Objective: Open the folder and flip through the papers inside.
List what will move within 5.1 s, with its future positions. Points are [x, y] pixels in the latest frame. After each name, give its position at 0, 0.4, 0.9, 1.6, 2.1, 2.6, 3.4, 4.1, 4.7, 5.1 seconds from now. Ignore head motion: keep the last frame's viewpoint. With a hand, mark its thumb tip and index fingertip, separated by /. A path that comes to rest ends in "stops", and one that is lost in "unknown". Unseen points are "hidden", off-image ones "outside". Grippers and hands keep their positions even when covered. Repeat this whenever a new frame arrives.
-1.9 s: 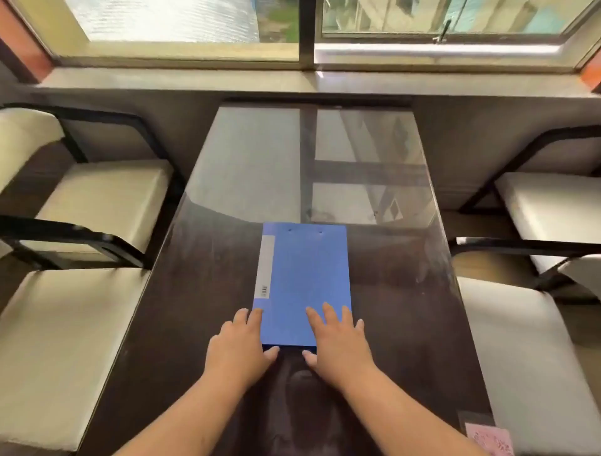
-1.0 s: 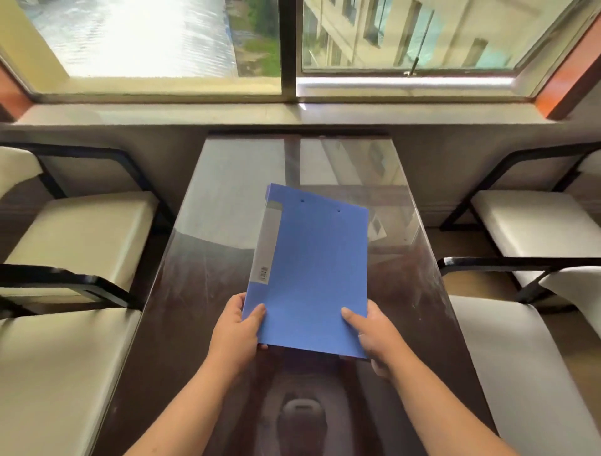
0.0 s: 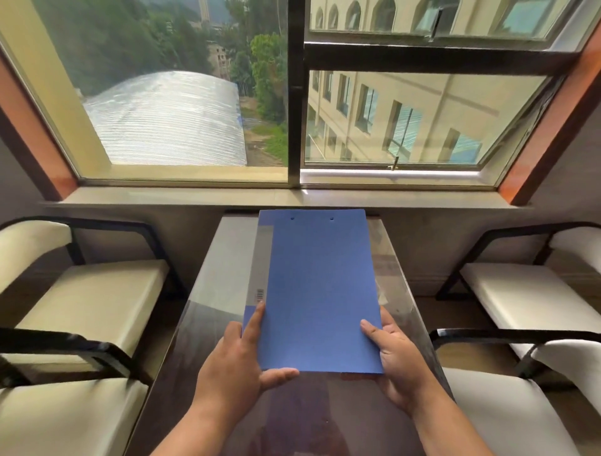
blue folder: [313, 291] [311, 281] [312, 279] [266, 269] [251, 266] [274, 264] [266, 270] [274, 262] stops
printed drink menu sheets: hidden hidden [326, 292] [328, 272] [318, 268] [299, 258] [293, 265] [293, 262] [288, 260] [293, 256]
left hand: [298, 372]/[260, 300] [291, 353]/[254, 309] [244, 330]/[245, 322] [241, 335]/[226, 374] [335, 335]/[320, 321] [212, 299]/[212, 310] [329, 326]/[321, 328] [211, 302]/[202, 311] [341, 332]/[328, 322] [284, 299]/[285, 311]
right hand: [360, 320]/[353, 303] [388, 299]/[349, 299] [360, 325]/[354, 302] [374, 320]/[365, 303] [366, 319]/[353, 305] [387, 313]/[372, 299] [379, 311]/[361, 299] [388, 306]/[371, 293] [380, 308]/[361, 297] [388, 307]/[369, 296]

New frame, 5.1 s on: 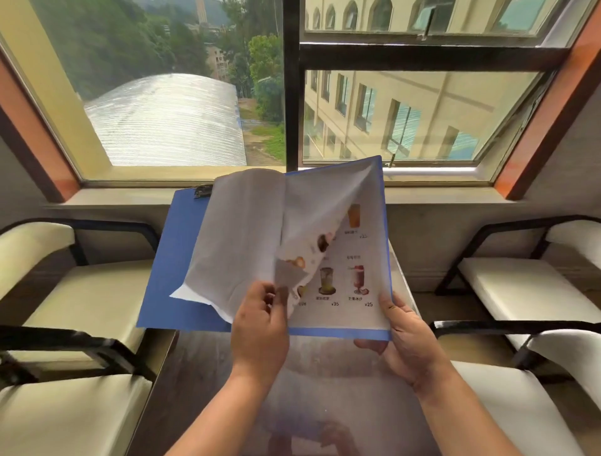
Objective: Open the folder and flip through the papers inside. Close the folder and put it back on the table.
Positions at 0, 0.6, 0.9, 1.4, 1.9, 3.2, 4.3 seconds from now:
blue folder: [271, 253] [273, 250] [269, 249] [260, 240] [310, 251] outside outside
left hand: [281, 287]/[281, 298] [236, 295]/[218, 323] [222, 305]/[219, 302] [230, 293]/[238, 289] [266, 298]/[239, 268] outside outside
right hand: [380, 294]/[362, 284] [382, 288]/[364, 277] [381, 287]/[366, 277] [375, 287]/[361, 278] [359, 283]/[346, 277] outside outside

